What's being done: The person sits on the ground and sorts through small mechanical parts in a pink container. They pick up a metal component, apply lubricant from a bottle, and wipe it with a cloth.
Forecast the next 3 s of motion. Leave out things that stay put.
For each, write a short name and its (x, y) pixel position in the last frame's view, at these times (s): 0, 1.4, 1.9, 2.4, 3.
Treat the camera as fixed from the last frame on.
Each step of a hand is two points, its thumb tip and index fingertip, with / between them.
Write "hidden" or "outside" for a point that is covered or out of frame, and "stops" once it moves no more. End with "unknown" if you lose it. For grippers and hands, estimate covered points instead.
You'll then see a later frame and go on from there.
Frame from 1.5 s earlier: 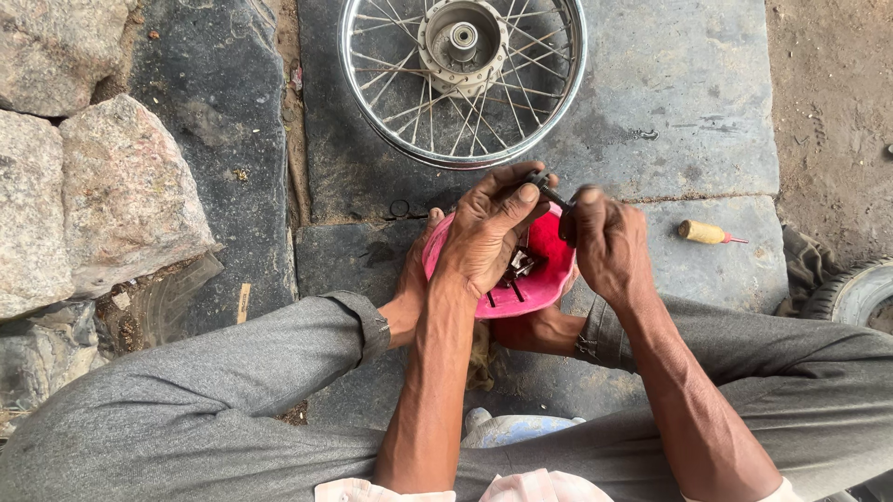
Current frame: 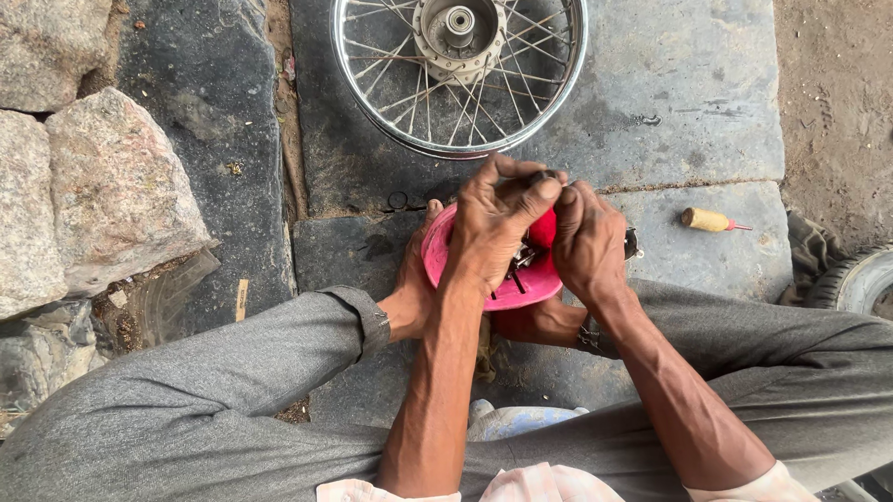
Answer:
small dark metal component: (550, 181) (500, 182) (513, 198) hidden hidden
olive-brown cloth rag: (486, 349) (529, 283) (519, 286) (524, 287) (523, 272)
left hand: (553, 187)/(538, 176) (489, 167)/(497, 166) (510, 171)/(511, 182) (534, 187)/(538, 184) (526, 169)/(525, 169)
right hand: (568, 188)/(567, 204) (580, 200)/(564, 191) (529, 222)/(542, 186) (556, 202)/(561, 213) (543, 197)/(548, 193)

